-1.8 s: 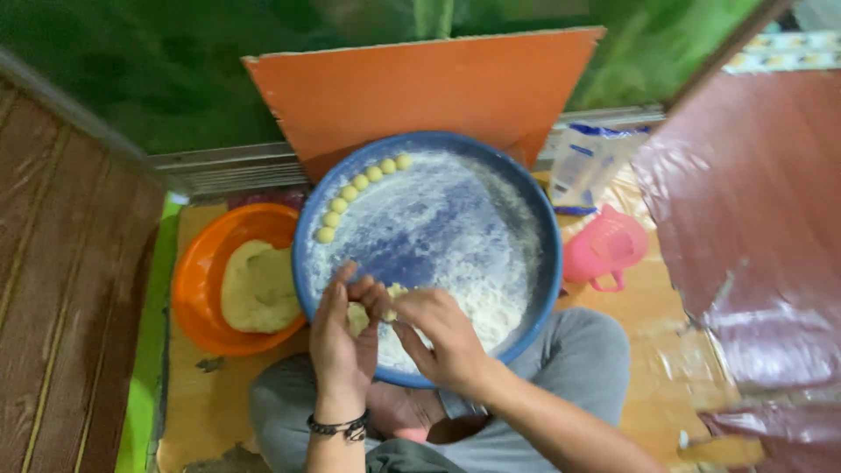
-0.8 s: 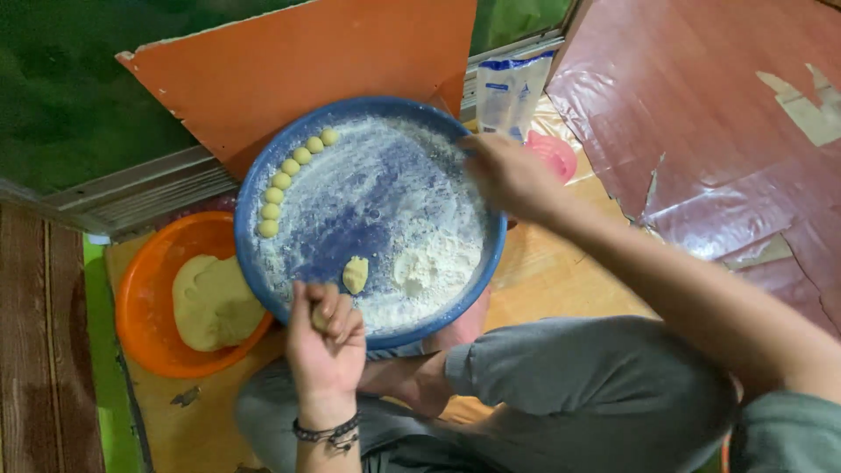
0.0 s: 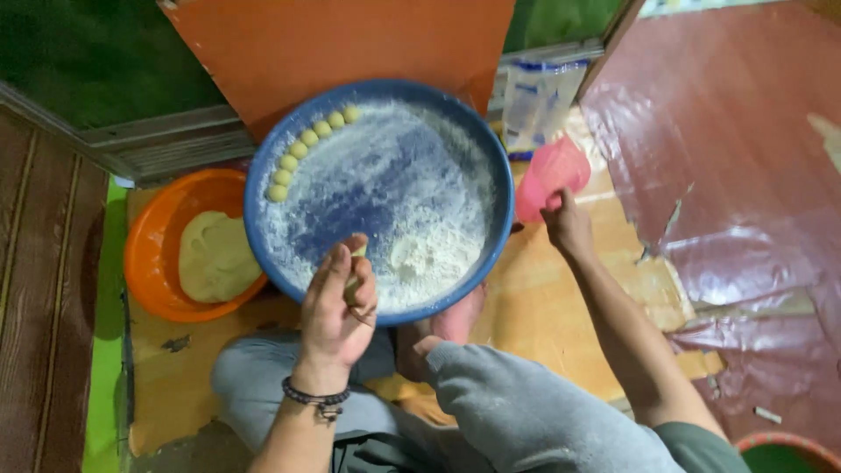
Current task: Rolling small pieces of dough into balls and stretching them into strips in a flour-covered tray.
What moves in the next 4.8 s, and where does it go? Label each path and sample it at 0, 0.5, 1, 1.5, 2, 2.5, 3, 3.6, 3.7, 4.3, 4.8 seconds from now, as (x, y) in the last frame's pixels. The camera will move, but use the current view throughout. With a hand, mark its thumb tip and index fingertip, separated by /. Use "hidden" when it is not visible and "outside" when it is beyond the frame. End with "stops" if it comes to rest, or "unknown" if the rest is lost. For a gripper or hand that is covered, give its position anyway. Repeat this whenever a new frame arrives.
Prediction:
pink plastic jug: (552, 180) (607, 272) (620, 285) (615, 274) stops
small piece of yellow dough: (352, 282) (374, 257) (381, 264) (365, 258) (376, 257) (382, 253) hidden hidden hidden hidden hidden
left hand: (339, 251)/(361, 239) (374, 238)/(374, 206) (388, 238)/(401, 225) (367, 228)/(377, 211) (377, 240)/(383, 208) (388, 236)/(389, 193) (388, 211)/(409, 191) (323, 200)/(350, 177) (316, 196)/(344, 168) (310, 178)/(344, 168) (355, 189)/(388, 178)
right hand: (540, 213)/(551, 197) (618, 293)/(628, 281) (630, 314)/(648, 308) (592, 146)/(598, 157) (612, 83)/(625, 82) (603, 86)/(625, 91) (362, 191)/(363, 156) (319, 199)/(325, 151) (310, 236)/(309, 188) (328, 215)/(324, 176) (329, 230)/(317, 176)

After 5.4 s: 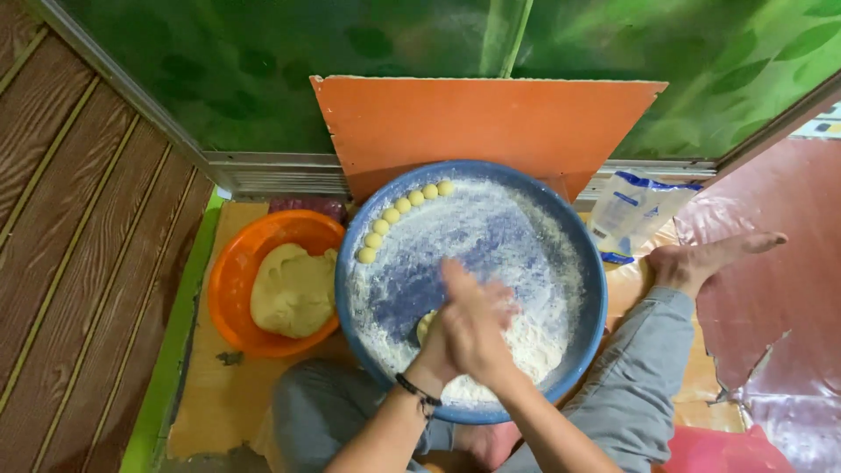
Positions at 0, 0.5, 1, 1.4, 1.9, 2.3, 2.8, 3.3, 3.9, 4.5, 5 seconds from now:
small piece of yellow dough: hidden hidden hidden hidden hidden hidden (451, 281) (521, 287) (518, 327) (486, 312) hidden
left hand: (460, 280)/(493, 282) (438, 308)/(465, 307) (467, 304)/(488, 297) (460, 302)/(490, 289) (433, 280)/(473, 257) (419, 290)/(480, 281) (432, 270)/(457, 259) (433, 290)/(449, 272) (432, 323)/(446, 310) (431, 318)/(446, 309) (438, 293)/(462, 281)
right hand: (443, 308)/(444, 270) (462, 288)/(471, 247) (470, 294)/(478, 256) (435, 324)/(435, 275) (452, 286)/(460, 245) (440, 298)/(449, 254) (472, 300)/(477, 270) (526, 299)/(527, 266) (524, 327)/(527, 325) (488, 315)/(487, 303) (442, 299)/(446, 257)

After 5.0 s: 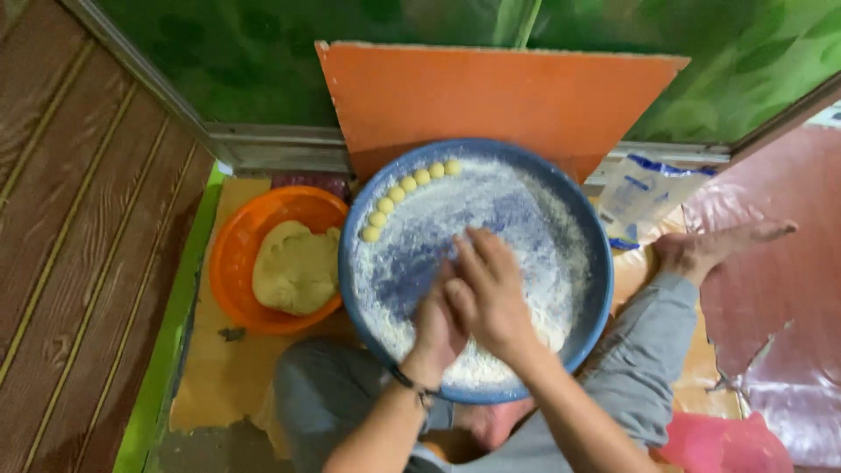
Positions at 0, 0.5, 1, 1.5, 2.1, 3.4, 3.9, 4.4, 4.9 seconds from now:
small piece of yellow dough: hidden hidden hidden hidden (461, 264) (472, 276) (471, 289) (476, 274) (474, 281)
left hand: (443, 273)/(467, 261) (424, 265)/(455, 240) (444, 279)/(493, 262) (468, 280)/(502, 282) (453, 262)/(465, 244) (474, 277)/(472, 266) (475, 299)/(477, 282) (472, 279)/(470, 266) (473, 288)/(473, 279)
right hand: (448, 277)/(454, 234) (423, 316)/(422, 255) (422, 323)/(421, 262) (455, 285)/(468, 231) (479, 276)/(479, 246) (479, 287)/(479, 267) (491, 319)/(490, 281) (491, 280)/(489, 266) (483, 281)/(480, 274)

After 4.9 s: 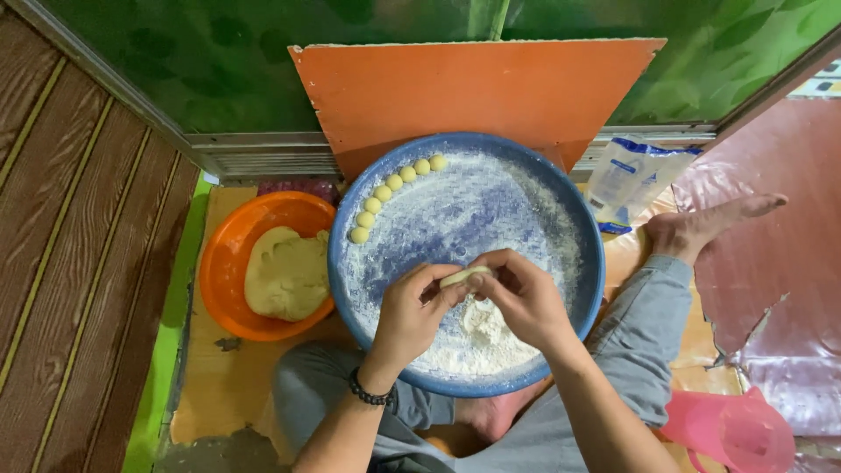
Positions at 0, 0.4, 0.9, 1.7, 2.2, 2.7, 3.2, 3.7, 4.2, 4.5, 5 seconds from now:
small piece of yellow dough: (464, 276) (461, 272) (465, 270) (465, 255) (460, 275) (467, 273) (465, 253) (458, 267) (465, 278) (468, 273) (464, 249)
left hand: (462, 283)/(462, 274) (444, 271)/(445, 259) (437, 275)/(441, 267) (458, 287)/(469, 256) (464, 280)/(460, 265) (448, 278)/(451, 263) (446, 266)/(444, 252) (468, 281)/(464, 253) (457, 281)/(459, 272) (450, 283)/(457, 272) (450, 274)/(444, 254)
right hand: (473, 275)/(470, 268) (481, 272)/(476, 262) (499, 265)/(493, 252) (464, 273)/(472, 247) (470, 286)/(470, 270) (489, 272)/(485, 264) (483, 265)/(489, 251) (476, 274)/(476, 250) (479, 277)/(477, 265) (492, 263)/(489, 252) (478, 268)/(483, 247)

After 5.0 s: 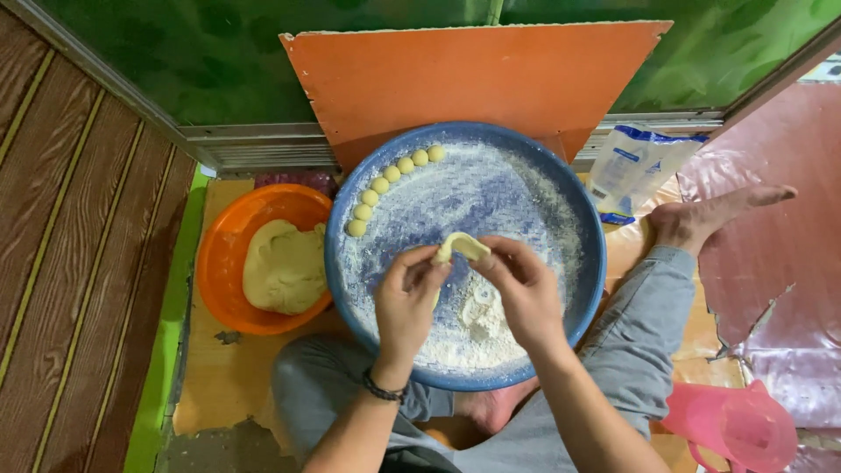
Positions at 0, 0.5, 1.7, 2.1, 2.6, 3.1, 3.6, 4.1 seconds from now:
small piece of yellow dough: (461, 244) (461, 266) (462, 252) (467, 260) (463, 273) (462, 276) (462, 267) (468, 247)
left hand: (447, 270)/(441, 249) (465, 277)/(458, 253) (438, 270)/(440, 252) (447, 275)/(434, 241) (458, 279)/(458, 267) (461, 284)/(456, 264) (452, 277)/(451, 257) (463, 283)/(461, 255)
right hand: (475, 263)/(481, 242) (471, 277)/(469, 253) (485, 258)/(493, 242) (478, 265)/(480, 245) (474, 277)/(468, 261) (484, 282)/(477, 269) (480, 278)/(481, 257) (469, 275)/(478, 248)

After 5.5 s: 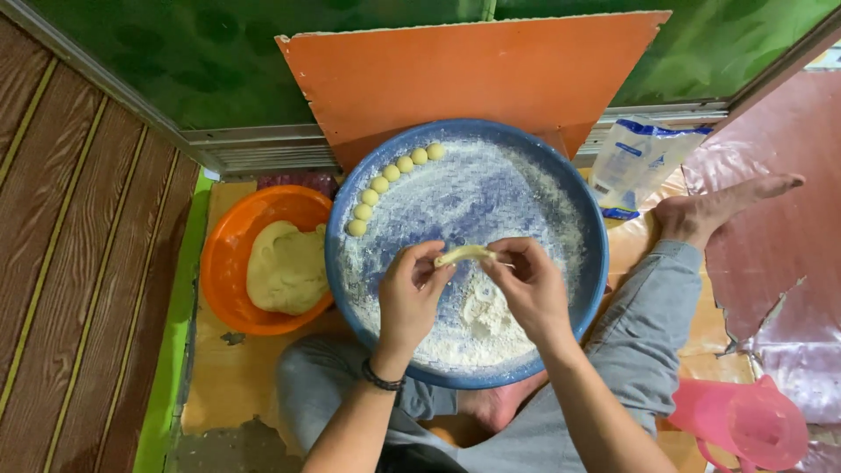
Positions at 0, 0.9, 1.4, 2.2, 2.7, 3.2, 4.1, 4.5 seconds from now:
small piece of yellow dough: (465, 252) (458, 279) (459, 270) (456, 272) (459, 273) (466, 272) (463, 279) (461, 272)
left hand: (452, 266)/(441, 244) (458, 288)/(459, 275) (435, 278)/(446, 262) (464, 282)/(462, 249) (455, 277)/(452, 261) (445, 282)/(449, 269) (469, 286)/(464, 269) (455, 273)/(456, 262)
right hand: (483, 263)/(492, 246) (478, 280)/(474, 271) (482, 274)/(479, 258) (473, 274)/(471, 258) (475, 282)/(474, 270) (490, 271)/(489, 256) (477, 286)/(474, 272) (476, 282)/(479, 248)

